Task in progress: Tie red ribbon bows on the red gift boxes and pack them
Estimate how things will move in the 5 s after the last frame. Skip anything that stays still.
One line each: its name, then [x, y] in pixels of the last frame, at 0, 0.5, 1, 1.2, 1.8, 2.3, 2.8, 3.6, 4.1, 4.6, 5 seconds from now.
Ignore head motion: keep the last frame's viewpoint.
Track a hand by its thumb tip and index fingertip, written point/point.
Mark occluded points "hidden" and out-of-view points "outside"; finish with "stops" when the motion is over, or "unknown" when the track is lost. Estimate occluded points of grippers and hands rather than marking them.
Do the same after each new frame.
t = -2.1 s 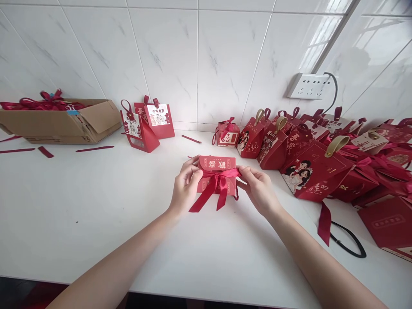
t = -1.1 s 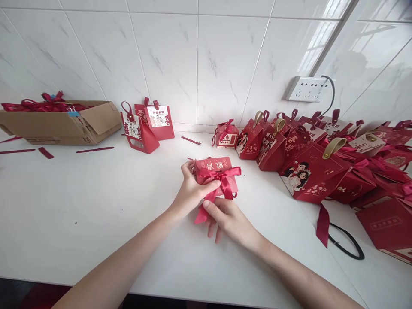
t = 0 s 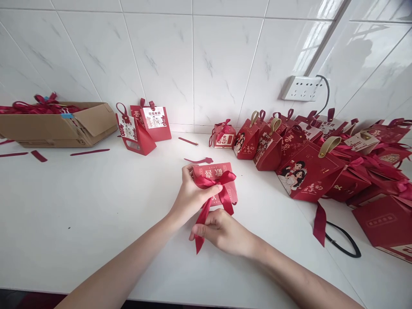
red satin ribbon: [214, 185] [212, 185] [213, 185] [213, 183] [213, 183] [216, 185] [215, 183] [214, 177] [215, 165] [215, 164] [220, 166]
left hand: [220, 183]/[201, 169] [222, 185]/[201, 169] [219, 183]/[200, 169] [218, 182]/[199, 170] [218, 180]/[198, 170] [219, 185]/[200, 164] [205, 176]/[201, 183] [211, 184]/[200, 170] [191, 166]/[186, 173] [162, 154]/[158, 158] [182, 161]/[177, 175]
right hand: [189, 231]/[186, 243] [212, 213]/[229, 225] [228, 213]/[236, 227] [226, 209]/[231, 223] [230, 219]/[234, 234] [231, 177]/[236, 181] [234, 173]/[239, 182] [223, 187]/[239, 195] [251, 169]/[261, 176] [289, 156]/[290, 160] [273, 174]/[269, 187]

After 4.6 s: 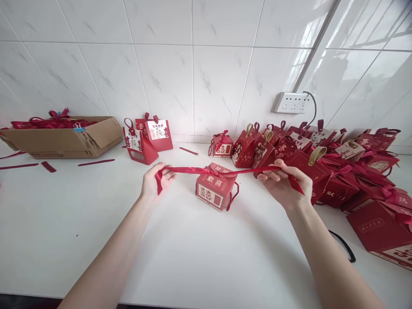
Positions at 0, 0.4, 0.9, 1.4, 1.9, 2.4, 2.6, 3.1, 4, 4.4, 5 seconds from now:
small red gift box with cord handles: [216, 187] [217, 187] [221, 188] [219, 199] stops
red satin ribbon: [214, 173] [219, 174] [224, 177] [218, 184] [218, 185] [218, 187] [219, 187] [218, 188] [220, 186] stops
left hand: [167, 164]/[163, 168] [184, 170]/[180, 183] [213, 183]/[209, 186] [205, 179]/[201, 188] [206, 185]/[199, 193] [205, 181]/[196, 196] [206, 184]/[199, 198] [201, 187]/[195, 200] [190, 194]/[185, 201] [166, 184]/[160, 187] [143, 162]/[139, 170]
right hand: [281, 165]/[282, 169] [266, 181]/[264, 193] [230, 182]/[235, 187] [240, 181]/[254, 194] [240, 180]/[255, 195] [241, 180]/[258, 193] [241, 182]/[256, 193] [240, 187]/[251, 198] [251, 185]/[261, 195] [270, 177]/[274, 183] [284, 167]/[286, 177]

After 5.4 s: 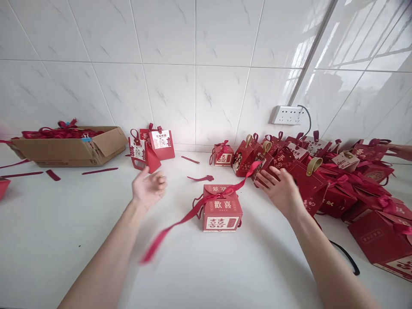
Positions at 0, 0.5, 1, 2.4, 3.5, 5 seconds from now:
small red gift box with cord handles: [221, 208] [221, 208] [217, 206] [220, 224] [221, 257] [214, 255]
red satin ribbon: [219, 195] [219, 195] [220, 203] [218, 218] [218, 239] [210, 187]
left hand: [155, 168]/[155, 179] [201, 187]/[204, 187] [215, 192]/[214, 190] [210, 204]/[215, 206] [216, 229]/[217, 224] [205, 115]/[216, 133]
right hand: [277, 169]/[270, 171] [233, 200]/[230, 198] [225, 190]/[221, 193] [220, 205]/[218, 204] [222, 226]/[220, 231] [217, 237]/[216, 230]

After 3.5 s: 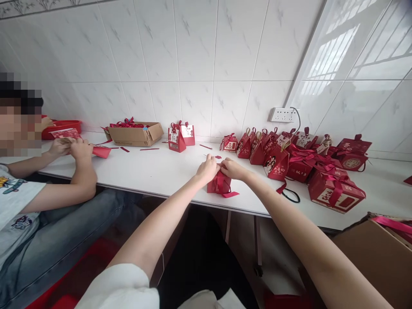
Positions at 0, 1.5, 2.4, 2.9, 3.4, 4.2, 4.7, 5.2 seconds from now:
small red gift box with cord handles: [220, 180] [216, 174] [213, 151] stops
red satin ribbon: [220, 179] [216, 145] [215, 152] [216, 152] [227, 138] [217, 131] [217, 134] [219, 135]
left hand: [218, 167]/[219, 167] [214, 111]/[218, 118] [215, 115]/[214, 126] [220, 121]/[219, 130] [228, 130]/[227, 137] [217, 120]/[220, 125] [216, 121]/[221, 126] [216, 123]/[217, 130]
right hand: [221, 168]/[220, 172] [217, 164]/[217, 164] [227, 120]/[226, 121] [241, 114]/[241, 116] [225, 121]/[225, 123] [222, 129]/[220, 128] [218, 134]/[215, 137] [220, 126]/[222, 128]

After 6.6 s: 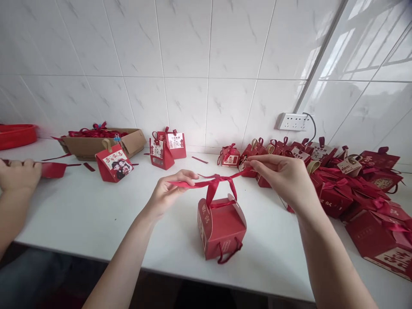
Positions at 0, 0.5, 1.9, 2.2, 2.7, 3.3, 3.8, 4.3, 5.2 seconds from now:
small red gift box with cord handles: [221, 228] [222, 235] [221, 225] [221, 224] [221, 198] [222, 199] [224, 199] stops
red satin ribbon: [218, 180] [223, 204] [223, 211] [222, 211] [222, 189] [223, 190] stops
left hand: [191, 185]/[193, 187] [171, 213]/[171, 213] [191, 210]/[191, 211] [214, 206]/[204, 215] [209, 188]/[200, 195] [208, 187]/[197, 197] [204, 199]/[198, 203] [218, 184]/[212, 197] [214, 190]/[204, 196]
right hand: [251, 162]/[247, 162] [271, 196]/[271, 196] [259, 212]/[256, 215] [233, 211]/[241, 220] [236, 188]/[241, 199] [238, 192]/[249, 199] [240, 194]/[247, 202] [235, 189]/[242, 199] [241, 194]/[249, 200]

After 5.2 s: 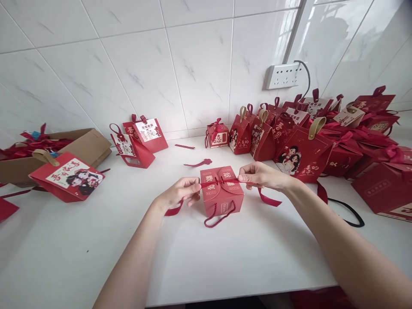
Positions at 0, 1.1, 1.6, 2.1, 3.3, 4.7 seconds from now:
small red gift box with cord handles: [221, 191] [234, 201] [231, 202] stops
left hand: [204, 185]/[194, 194] [218, 186]/[211, 194] [213, 185]/[204, 194] [203, 196]/[208, 185] [229, 162]/[226, 165] [213, 179]/[210, 185]
right hand: [238, 182]/[249, 184] [228, 180]/[222, 180] [227, 180]/[220, 184] [225, 180]/[225, 174] [227, 181]/[227, 185] [224, 181]/[222, 182]

